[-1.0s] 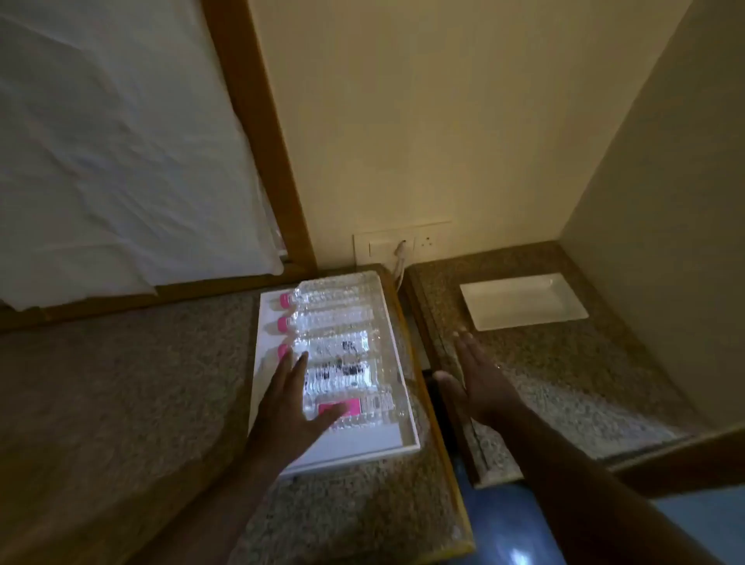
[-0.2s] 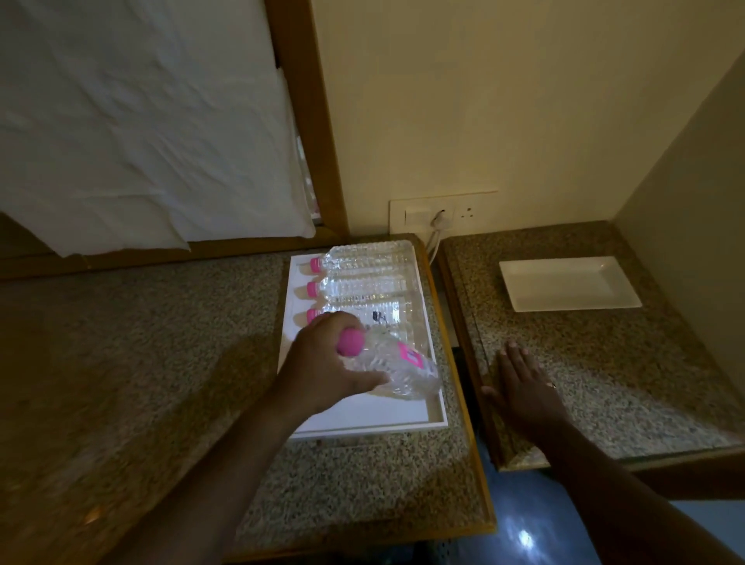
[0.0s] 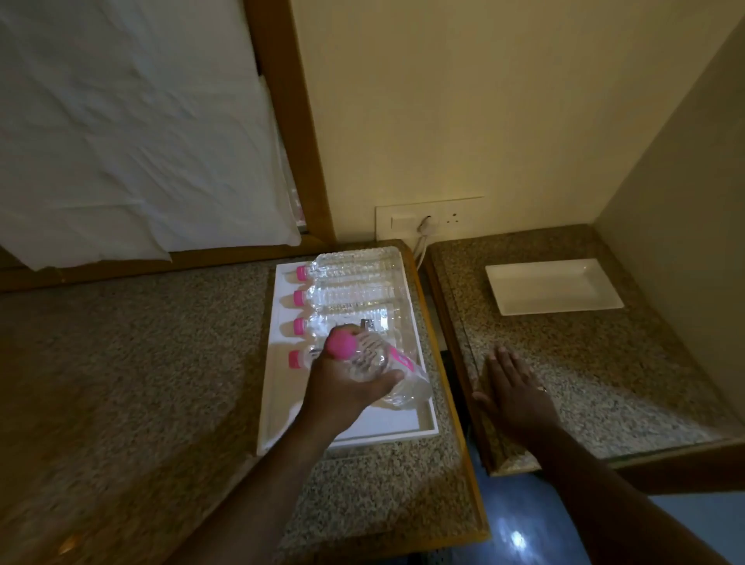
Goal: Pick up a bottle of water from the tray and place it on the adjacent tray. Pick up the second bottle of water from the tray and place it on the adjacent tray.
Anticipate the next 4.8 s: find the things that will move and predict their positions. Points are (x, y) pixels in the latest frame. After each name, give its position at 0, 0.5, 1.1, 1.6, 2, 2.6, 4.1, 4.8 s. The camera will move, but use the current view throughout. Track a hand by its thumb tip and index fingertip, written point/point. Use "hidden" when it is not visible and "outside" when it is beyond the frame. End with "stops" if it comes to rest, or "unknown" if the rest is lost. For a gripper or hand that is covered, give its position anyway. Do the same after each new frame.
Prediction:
clear water bottle with pink cap: (380, 368) (397, 340) (605, 249) (619, 250) (625, 252) stops
clear water bottle with pink cap: (343, 354) (343, 354) (343, 354) (343, 354) (343, 354) (343, 354) (382, 325) (583, 256)
left hand: (400, 379)/(369, 337) (418, 346)/(395, 314) (631, 256)/(605, 222) (649, 261)/(616, 229) (656, 267)/(619, 229) (471, 329)/(436, 284) (402, 321)/(375, 304) (613, 260)/(593, 229)
right hand: (477, 390)/(493, 355) (503, 380)/(515, 352) (567, 377)/(579, 346) (569, 372)/(582, 342) (569, 371)/(585, 339) (537, 381)/(552, 350) (480, 394)/(488, 366) (563, 370)/(573, 344)

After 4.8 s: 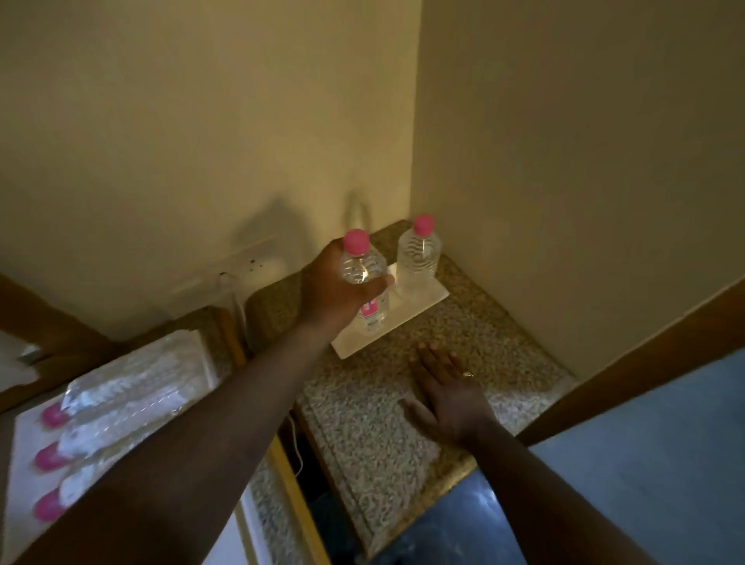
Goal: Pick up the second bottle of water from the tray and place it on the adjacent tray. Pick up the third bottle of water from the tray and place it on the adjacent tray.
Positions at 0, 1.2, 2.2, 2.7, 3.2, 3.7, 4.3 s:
clear water bottle with pink cap: (367, 281) (387, 273) stops
clear water bottle with pink cap: (105, 472) (105, 472) (137, 475) (95, 467) (139, 421) (333, 287) (356, 291)
left hand: (392, 278)/(363, 250) (303, 417)/(254, 347) (120, 534)/(98, 474) (104, 406)/(40, 394) (189, 376)/(126, 370) (374, 268)/(319, 250) (397, 275)/(342, 258)
right hand: (405, 397)/(413, 358) (369, 428)/(380, 383) (323, 459)/(338, 406) (323, 458)/(338, 408) (329, 452)/(340, 407) (388, 410)/(393, 373) (391, 409)/(395, 372)

